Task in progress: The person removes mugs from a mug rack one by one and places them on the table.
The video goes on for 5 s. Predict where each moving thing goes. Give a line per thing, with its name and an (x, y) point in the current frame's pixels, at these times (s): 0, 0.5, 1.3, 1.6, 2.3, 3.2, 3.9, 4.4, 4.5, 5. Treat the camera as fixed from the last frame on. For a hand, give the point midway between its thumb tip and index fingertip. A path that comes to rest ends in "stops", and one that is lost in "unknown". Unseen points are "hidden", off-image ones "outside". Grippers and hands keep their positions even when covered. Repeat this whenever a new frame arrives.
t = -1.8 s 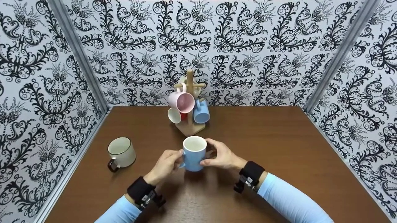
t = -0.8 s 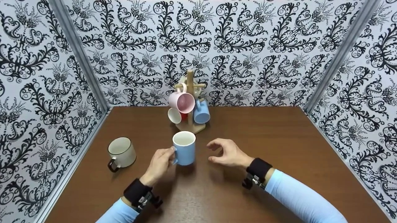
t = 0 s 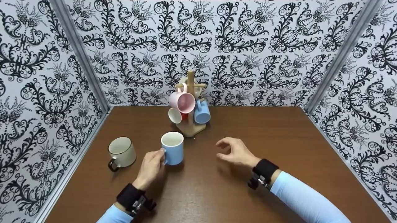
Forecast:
light blue mug with white interior: (172, 148) (164, 146) (149, 148) (147, 149) (146, 151) (148, 150) (147, 150) (149, 153) stops
left hand: (162, 159) (156, 158) (145, 159) (143, 160) (143, 159) (144, 158) (143, 162) stops

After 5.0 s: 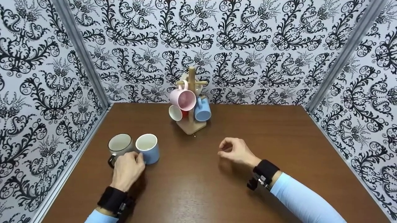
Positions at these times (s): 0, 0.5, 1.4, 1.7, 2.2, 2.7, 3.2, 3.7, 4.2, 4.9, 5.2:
left hand: (142, 159) (138, 159) (178, 102) (179, 89) (180, 87) (182, 87) (182, 87) (186, 84) (186, 84) (183, 86) (181, 83)
right hand: (221, 153) (221, 151) (218, 123) (217, 113) (211, 87) (203, 88) (204, 88) (207, 92) (205, 95) (198, 96) (211, 87)

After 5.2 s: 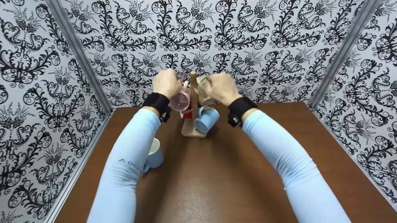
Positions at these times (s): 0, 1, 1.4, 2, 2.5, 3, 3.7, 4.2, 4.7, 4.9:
left hand: (181, 86) (199, 92) (200, 93) (189, 94) (188, 96) (192, 124) (208, 162) (212, 172) (212, 175) (211, 175)

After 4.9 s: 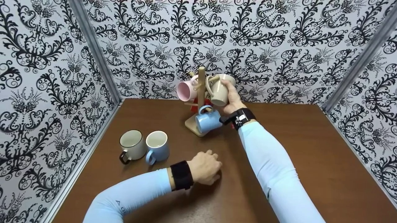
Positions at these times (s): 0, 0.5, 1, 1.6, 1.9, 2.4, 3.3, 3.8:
tall beige mug: (221, 90) (224, 88) (226, 86) (231, 84) (233, 85) (236, 91) (235, 104) (236, 114)
left hand: (218, 173) (218, 175) (220, 175) (221, 177) (223, 175) (226, 172) (226, 164) (226, 159)
right hand: (219, 85) (222, 84) (225, 81) (232, 77) (233, 79) (235, 85) (234, 98) (235, 108)

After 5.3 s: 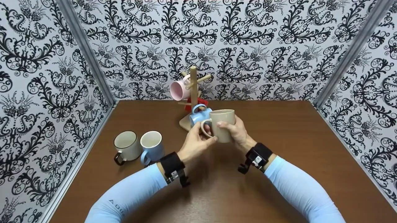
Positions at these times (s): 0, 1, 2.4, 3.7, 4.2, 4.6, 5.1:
tall beige mug: (223, 126) (221, 133) (216, 137) (191, 136) (182, 139) (179, 141) (176, 141)
left hand: (214, 135) (204, 133) (206, 143) (185, 146) (177, 149) (174, 151) (171, 153)
right hand: (221, 120) (219, 128) (215, 136) (220, 147) (223, 151) stops

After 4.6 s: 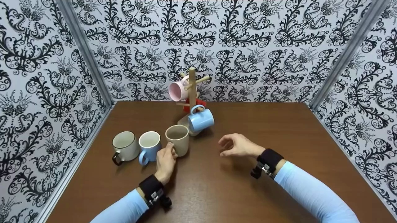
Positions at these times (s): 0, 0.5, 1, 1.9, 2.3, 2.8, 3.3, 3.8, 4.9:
left hand: (173, 151) (170, 153) (171, 156) (172, 154) (172, 155) (169, 157) (178, 158) (186, 171) (192, 179)
right hand: (221, 152) (222, 154) (222, 154) (223, 153) (222, 153) (221, 150) (221, 138) (221, 133) (212, 122)

